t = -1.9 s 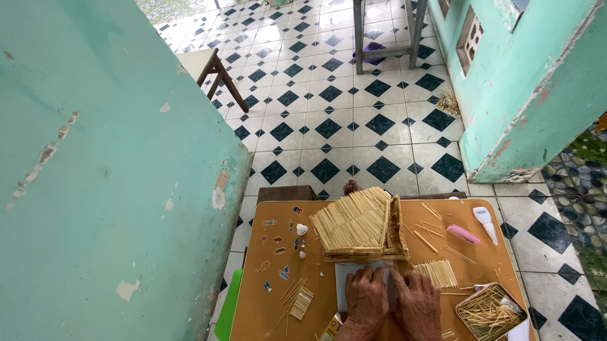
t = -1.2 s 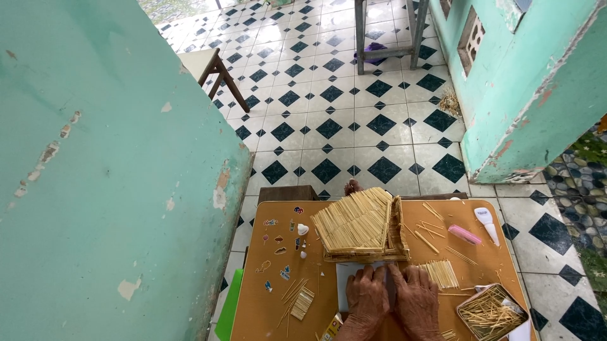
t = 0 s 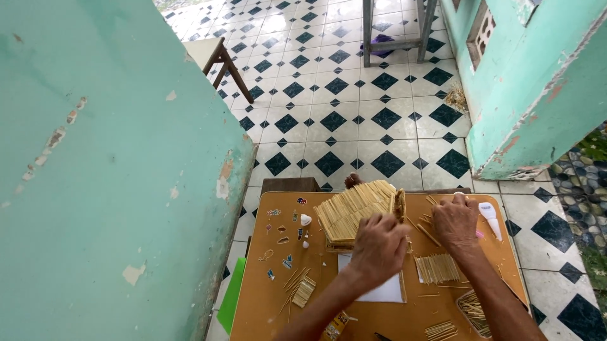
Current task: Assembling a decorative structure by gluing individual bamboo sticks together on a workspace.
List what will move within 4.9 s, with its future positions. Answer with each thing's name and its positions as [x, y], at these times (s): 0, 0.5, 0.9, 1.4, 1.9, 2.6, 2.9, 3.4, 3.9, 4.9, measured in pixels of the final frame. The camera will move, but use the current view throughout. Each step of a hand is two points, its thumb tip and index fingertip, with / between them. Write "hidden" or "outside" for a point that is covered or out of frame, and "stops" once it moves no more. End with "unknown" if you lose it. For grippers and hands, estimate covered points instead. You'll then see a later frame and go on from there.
thin bamboo stick: [430, 224] [424, 232] [419, 239] [396, 265] [395, 265] [395, 264] [395, 263] [395, 264] [395, 264] [396, 269]
left hand: [408, 237]/[408, 238] [424, 222]/[422, 222] [413, 240]/[409, 240] [377, 277]/[378, 268] [375, 283]/[380, 263] [376, 282]/[382, 261] [375, 284]/[384, 259] [375, 284]/[384, 259] [374, 283]/[385, 258] [386, 283]/[382, 255]
right hand: [437, 215]/[440, 218] [441, 220]/[445, 218] [424, 242]/[422, 240] [410, 269]/[412, 264] [406, 268]/[410, 266] [405, 265]/[410, 262] [405, 266]/[410, 263] [405, 267]/[410, 262] [404, 265]/[410, 263] [405, 272]/[410, 271]

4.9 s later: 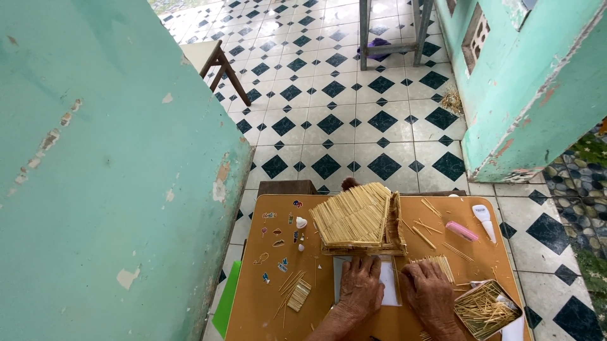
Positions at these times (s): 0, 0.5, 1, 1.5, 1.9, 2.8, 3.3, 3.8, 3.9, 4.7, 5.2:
thin bamboo stick: [391, 272] [391, 272] [390, 270] [391, 270] [391, 270] [386, 287] [382, 298] [383, 286] [382, 283] [384, 283] [381, 277]
left hand: [381, 286]/[377, 257] [380, 286]/[377, 258] [383, 288]/[379, 262] [382, 288]/[379, 260] [382, 287]/[379, 258] [386, 287]/[382, 286] [379, 291]/[375, 292] [378, 291]/[376, 280] stops
right hand: [400, 275]/[405, 273] [400, 274]/[404, 272] [399, 272]/[404, 272] [399, 271]/[405, 270] [400, 272]/[406, 269] [389, 290]/[395, 287] [387, 297]/[388, 299] [389, 288]/[391, 284] [388, 286]/[390, 281] [392, 286]/[394, 280] [386, 282]/[387, 279]

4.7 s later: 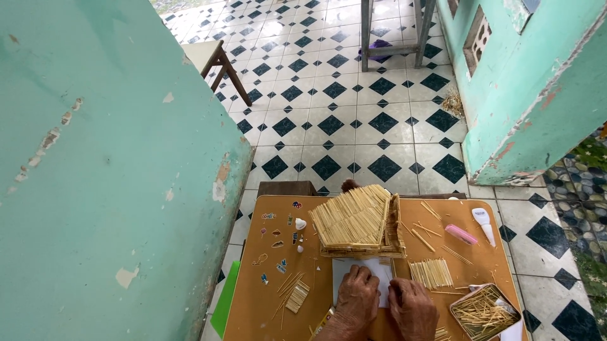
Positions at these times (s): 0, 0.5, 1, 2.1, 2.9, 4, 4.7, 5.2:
left hand: [378, 294]/[375, 283] [374, 292]/[374, 284] [369, 296]/[374, 286] [369, 297]/[374, 285] [373, 282]/[376, 262] [376, 285]/[378, 262] stops
right hand: [391, 289]/[393, 283] [385, 284]/[386, 281] [381, 281]/[385, 276] [384, 280]/[386, 276] [395, 286]/[397, 282] stops

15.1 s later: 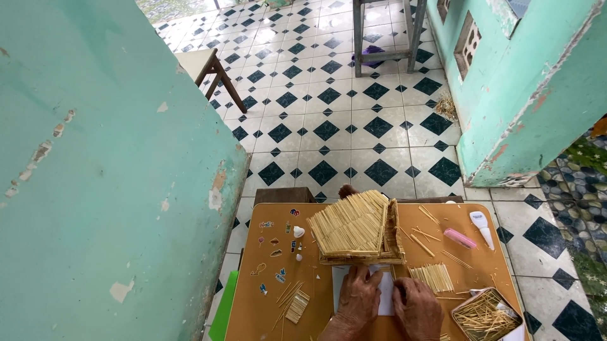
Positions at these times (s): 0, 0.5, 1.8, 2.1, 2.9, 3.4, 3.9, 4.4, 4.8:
thin bamboo stick: [384, 272] [384, 272] [397, 295] [403, 312] [402, 334] [406, 336] [415, 338] [446, 318] [458, 313]
left hand: [377, 292]/[379, 272] [378, 293]/[378, 271] [398, 295]/[402, 296] [401, 313]/[403, 313] [399, 332]/[407, 331] [404, 337]/[412, 337] [412, 338]/[420, 336] [443, 317]/[451, 318] [450, 311]/[459, 314]
right hand: [394, 289]/[398, 285] [394, 289]/[398, 285] [395, 308]/[399, 301] [398, 322]/[402, 313] [500, 334]/[496, 317] [512, 336]/[511, 321] [492, 328]/[494, 312] [472, 323]/[469, 311] [484, 320]/[485, 318]

